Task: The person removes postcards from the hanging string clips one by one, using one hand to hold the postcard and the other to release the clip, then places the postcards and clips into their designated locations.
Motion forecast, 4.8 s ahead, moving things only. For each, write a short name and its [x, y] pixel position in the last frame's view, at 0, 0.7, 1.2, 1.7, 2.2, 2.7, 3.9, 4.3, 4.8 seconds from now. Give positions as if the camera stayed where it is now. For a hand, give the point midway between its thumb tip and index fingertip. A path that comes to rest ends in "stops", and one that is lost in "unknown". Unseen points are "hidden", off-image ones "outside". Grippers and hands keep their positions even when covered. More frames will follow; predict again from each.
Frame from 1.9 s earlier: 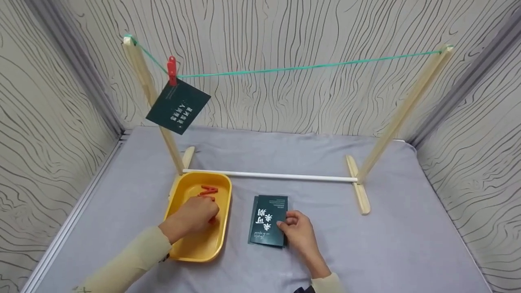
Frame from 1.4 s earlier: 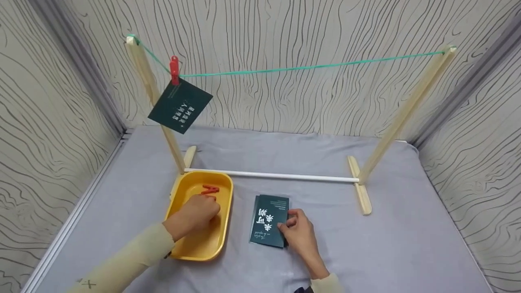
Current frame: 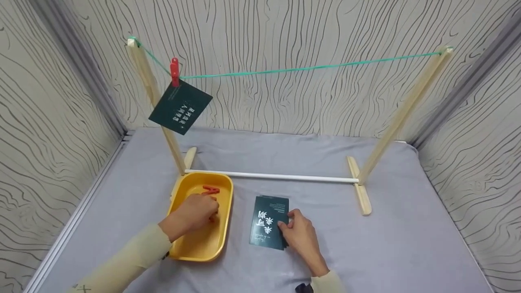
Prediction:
left hand: [222, 222] [224, 219] [225, 212] [225, 191] [215, 158] [211, 132] [197, 81] [193, 71] [194, 71]
right hand: [289, 225] [291, 219] [283, 207] [271, 197] [246, 185] [218, 175] [198, 153] [195, 149] [195, 144]

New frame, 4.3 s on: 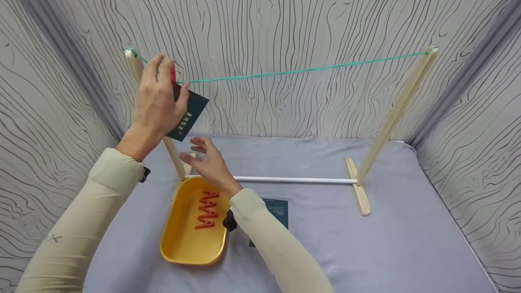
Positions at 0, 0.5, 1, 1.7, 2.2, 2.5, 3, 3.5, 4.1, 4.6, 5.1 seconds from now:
dark green postcard with two lines of white lettering: [185, 112] [185, 112] [191, 126] [195, 132] [196, 136] [195, 138] [206, 150] [219, 163] [228, 181] [242, 180] [253, 187]
red clothespin: [173, 75] [176, 80] [179, 84] [185, 95] [186, 99] [186, 101] [190, 95] [195, 79] [200, 72] [195, 108] [201, 144]
left hand: [189, 79] [190, 78] [193, 86] [197, 93] [198, 94] [199, 95] [201, 90] [205, 75] [212, 77] [206, 113] [217, 150]
right hand: [193, 154] [193, 149] [197, 142] [202, 150] [203, 154] [202, 156] [211, 171] [225, 180] [235, 198] [249, 198] [262, 203]

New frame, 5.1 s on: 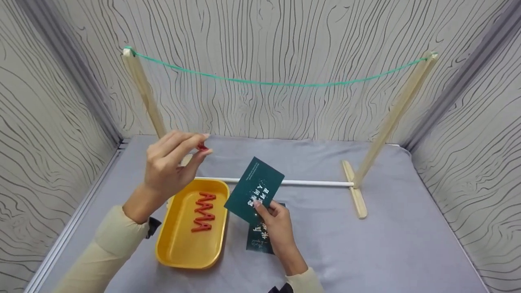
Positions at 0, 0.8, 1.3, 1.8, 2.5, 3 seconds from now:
dark green postcard with two lines of white lettering: [254, 191] [267, 213] [272, 223] [268, 226] stops
red clothespin: [202, 146] [209, 181] [211, 217] [205, 238] hidden hidden
left hand: [218, 153] [224, 190] [223, 227] [215, 247] stops
right hand: [260, 207] [275, 222] [281, 230] [280, 233] [284, 233] [285, 239]

